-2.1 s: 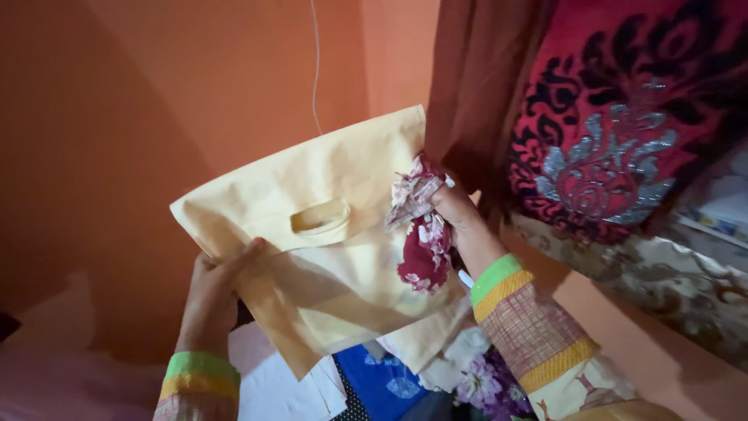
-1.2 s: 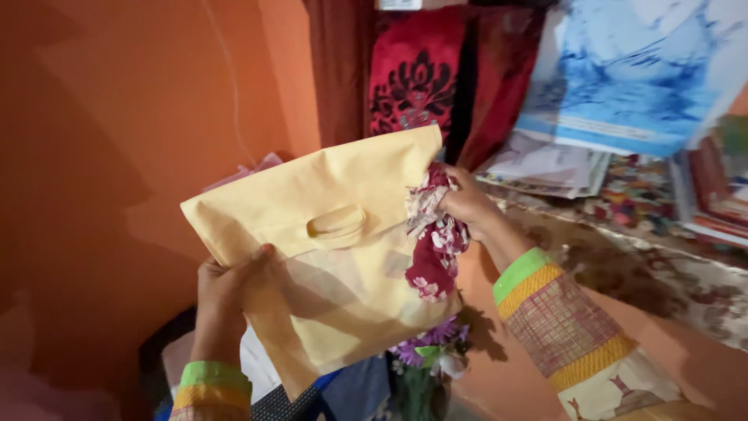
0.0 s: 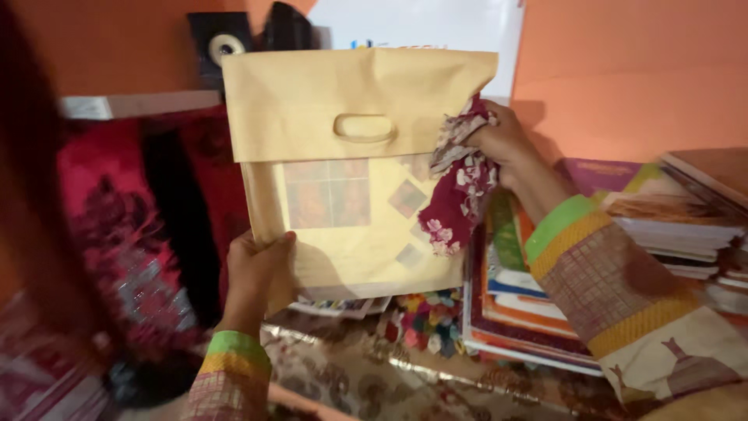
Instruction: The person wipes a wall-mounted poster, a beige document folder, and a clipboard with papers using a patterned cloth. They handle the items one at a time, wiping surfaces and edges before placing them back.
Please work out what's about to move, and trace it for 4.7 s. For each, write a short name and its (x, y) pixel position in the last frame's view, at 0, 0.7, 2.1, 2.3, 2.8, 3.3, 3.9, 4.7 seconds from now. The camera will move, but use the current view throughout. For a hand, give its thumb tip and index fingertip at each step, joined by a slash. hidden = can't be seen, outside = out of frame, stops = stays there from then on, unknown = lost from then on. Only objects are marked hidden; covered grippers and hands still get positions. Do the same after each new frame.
beige document folder: (356, 175) (428, 132) (436, 137) (441, 133) (435, 135) (433, 135) (423, 144) (402, 156)
maroon floral cloth: (459, 178) (503, 126) (500, 135) (504, 134) (498, 138) (501, 127) (493, 139) (478, 156)
left hand: (288, 235)/(287, 235) (384, 166)/(377, 170) (401, 168)/(382, 159) (423, 143)/(405, 125) (421, 130)/(391, 119) (419, 126)/(389, 113) (398, 126)/(372, 117) (385, 195)/(373, 193)
right hand: (463, 138)/(459, 112) (507, 95)/(508, 77) (493, 117)/(505, 110) (499, 121)/(512, 113) (496, 120)/(506, 110) (499, 110)/(512, 89) (485, 126)/(498, 109) (471, 141)/(478, 129)

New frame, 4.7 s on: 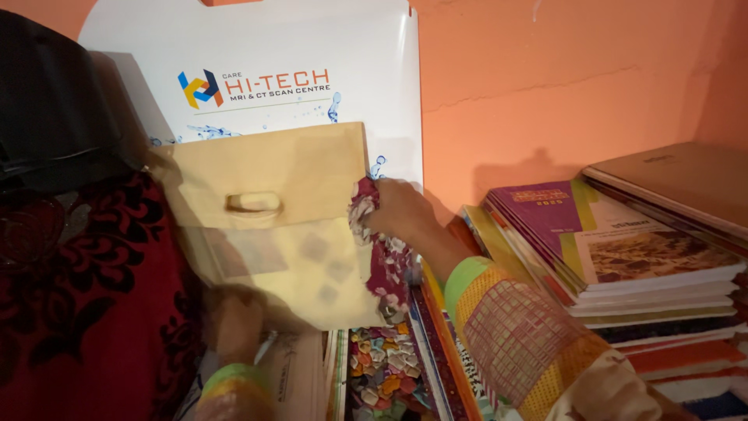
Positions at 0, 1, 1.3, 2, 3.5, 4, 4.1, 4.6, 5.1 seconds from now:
beige document folder: (278, 229) (268, 252) (212, 278) (212, 278) hidden hidden hidden hidden hidden
maroon floral cloth: (381, 243) (378, 204) (292, 267) hidden hidden hidden hidden hidden hidden
left hand: (253, 298)/(236, 295) (220, 389)/(211, 379) outside unknown
right hand: (367, 224)/(377, 197) (376, 192)/(381, 163) (270, 261)/(288, 221) unknown

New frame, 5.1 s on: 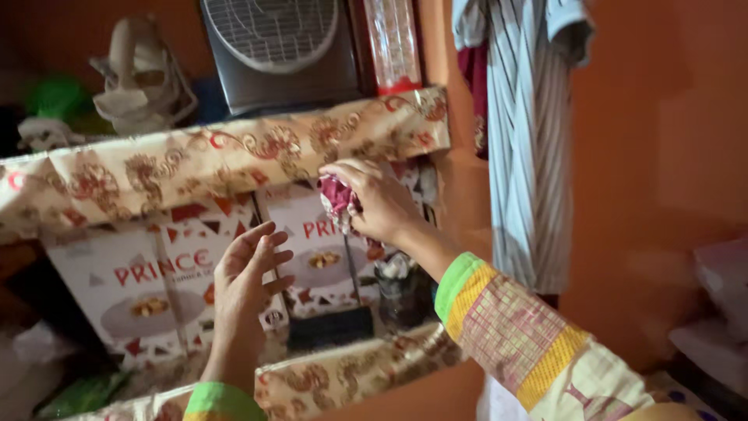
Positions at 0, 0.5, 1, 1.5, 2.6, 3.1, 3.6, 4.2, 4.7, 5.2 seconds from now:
maroon floral cloth: (340, 201) (340, 188) (341, 198) (337, 190) (328, 181) (333, 193) (323, 208) (369, 239) (382, 252) (399, 295)
orange clipboard: hidden hidden hidden hidden hidden (277, 184) (263, 201) (271, 218) (276, 238) (269, 248)
stack of white papers: hidden hidden hidden hidden hidden hidden (340, 181) (336, 203) (330, 228) (328, 243)
flat black fabric bag: hidden hidden hidden hidden hidden hidden (321, 179) (316, 195) (314, 211) (313, 218)
left hand: (265, 239)/(268, 226) (243, 181)/(237, 162) (243, 187)/(244, 175) (245, 184)/(248, 175) (236, 176)/(249, 177) (246, 188)/(228, 184) (243, 191)/(241, 190) (280, 208)/(284, 213) (270, 232)/(281, 239) (297, 234)/(304, 242)
right hand: (349, 206)/(325, 169) (346, 185)/(329, 153) (359, 201)/(335, 167) (362, 197)/(341, 179) (336, 184)/(335, 180) (347, 191)/(350, 195) (331, 197)/(326, 187) (361, 217)/(361, 212) (403, 202)/(384, 213) (388, 235)/(368, 245)

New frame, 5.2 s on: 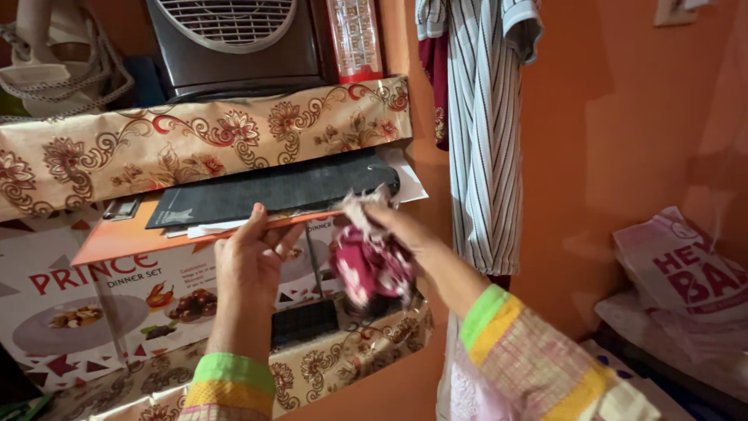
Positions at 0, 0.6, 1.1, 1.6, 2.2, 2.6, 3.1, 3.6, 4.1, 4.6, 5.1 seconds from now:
maroon floral cloth: (368, 260) (353, 216) (325, 202) (303, 199) (303, 212) (307, 208) (298, 201) (343, 207) (356, 319) (444, 306) (573, 389)
orange clipboard: (228, 225) (214, 235) (217, 239) (221, 236) (218, 242) (214, 264) (202, 291) (224, 305) (289, 365) (356, 378) (473, 390)
stack of white papers: (292, 216) (273, 228) (278, 221) (270, 219) (273, 230) (276, 254) (265, 275) (295, 294) (366, 358) (446, 388) (557, 405)
maroon printed brochure: hidden (231, 237) (223, 239) (214, 229) (212, 240) (193, 258) (179, 278) (201, 295) (262, 345) (339, 346) (455, 362)
flat black fabric bag: (275, 191) (262, 198) (246, 191) (235, 175) (235, 182) (236, 180) (248, 176) (302, 176) stops
left hand: (258, 208)/(266, 216) (250, 219)/(251, 225) (242, 223)/(249, 225) (238, 227)/(241, 230) (251, 237)/(228, 237) (233, 279)/(227, 279) (218, 308)/(202, 303) (234, 331)/(212, 325) (285, 390)/(256, 370) (368, 402)/(337, 382) (468, 416)/(440, 398)
right hand: (355, 202)/(334, 215) (351, 191)/(346, 192) (323, 175)/(314, 180) (306, 173)/(295, 171) (307, 190)/(295, 184) (307, 184)/(296, 178) (308, 196)/(285, 181) (334, 195)/(323, 185) (302, 377)/(268, 339) (386, 337)/(393, 303) outside/(513, 384)

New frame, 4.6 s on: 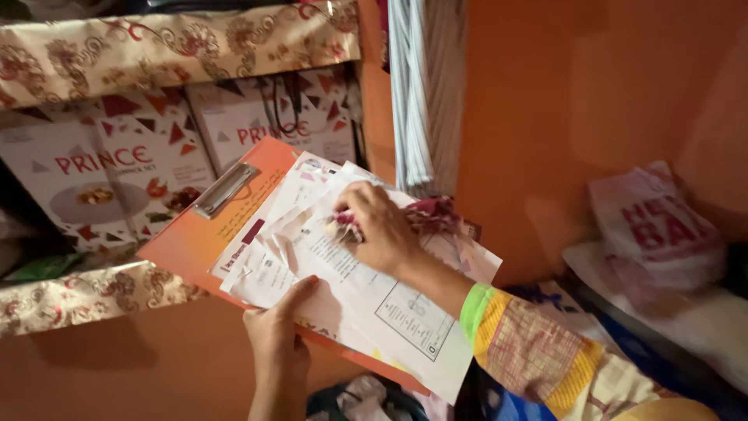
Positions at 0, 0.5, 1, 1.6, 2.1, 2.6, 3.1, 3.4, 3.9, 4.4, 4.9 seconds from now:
maroon floral cloth: (386, 219) (476, 294) (699, 310) outside (738, 341) (680, 363) (630, 396) (587, 363) (535, 361) (517, 365) (565, 369)
orange clipboard: (306, 267) (411, 293) (554, 297) (657, 311) (654, 316) (636, 325) (583, 353) (568, 345) (562, 321) stops
stack of white papers: (360, 275) (452, 301) (620, 318) (726, 337) (703, 337) (670, 337) (607, 363) (592, 355) (580, 328) stops
maroon printed brochure: (280, 234) (378, 260) (530, 263) (640, 276) (643, 281) (635, 288) (585, 319) (577, 314) (577, 294) stops
left hand: (309, 283)/(290, 267) (393, 306)/(377, 293) (534, 309)/(506, 288) (649, 323)/(617, 305) (625, 323)/(602, 312) (581, 342)/(561, 338) (539, 409)/(511, 399) outside/(505, 384) (556, 409)/(511, 364) (558, 405)/(510, 361) (556, 404)/(508, 368)
right hand: (332, 237)/(341, 210) (444, 328)/(428, 284) (696, 315)/(677, 282) outside (715, 336)/(708, 311) (664, 359)/(656, 339) (607, 384)/(601, 370) (580, 358)/(577, 342) (549, 377)/(539, 352) (531, 377)/(517, 361) (578, 383)/(573, 350)

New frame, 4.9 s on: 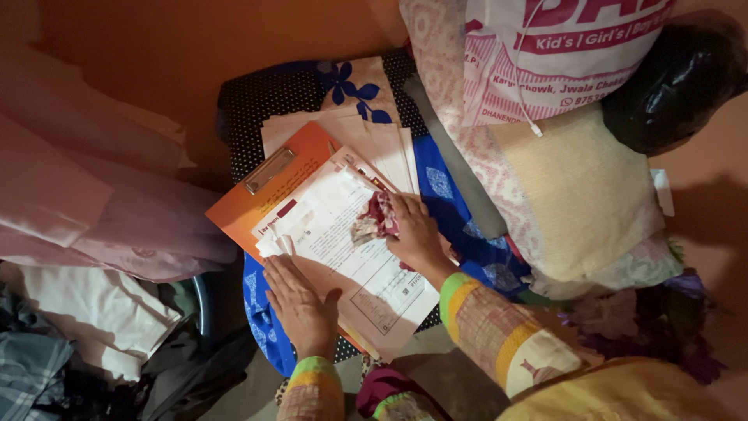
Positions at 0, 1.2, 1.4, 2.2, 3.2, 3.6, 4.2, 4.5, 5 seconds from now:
maroon floral cloth: (376, 220) (342, 268) (357, 242) (466, 196) (486, 205) (472, 208) (502, 211) (547, 208) (519, 222)
stack of white papers: (354, 251) (363, 269) (352, 263) (424, 209) (463, 218) (453, 228) (478, 236) (526, 225) (498, 245)
maroon printed brochure: (327, 222) (327, 222) (327, 222) (363, 246) (394, 240) (438, 245) (559, 373) (413, 302) (387, 290)
left hand: (342, 289)/(271, 259) (343, 291)/(273, 252) (342, 290)/(273, 252) (333, 276)/(318, 266) (363, 266)/(353, 271) (354, 256)/(346, 262) (405, 279)/(394, 272) (354, 313)/(346, 299) (330, 306)/(325, 297)
right hand: (389, 236)/(393, 191) (364, 266)/(352, 244) (381, 254)/(373, 217) (473, 201)/(475, 174) (489, 211)/(488, 187) (475, 214)/(473, 190) (504, 214)/(501, 187) (552, 210)/(553, 184) (527, 224)/(525, 201)

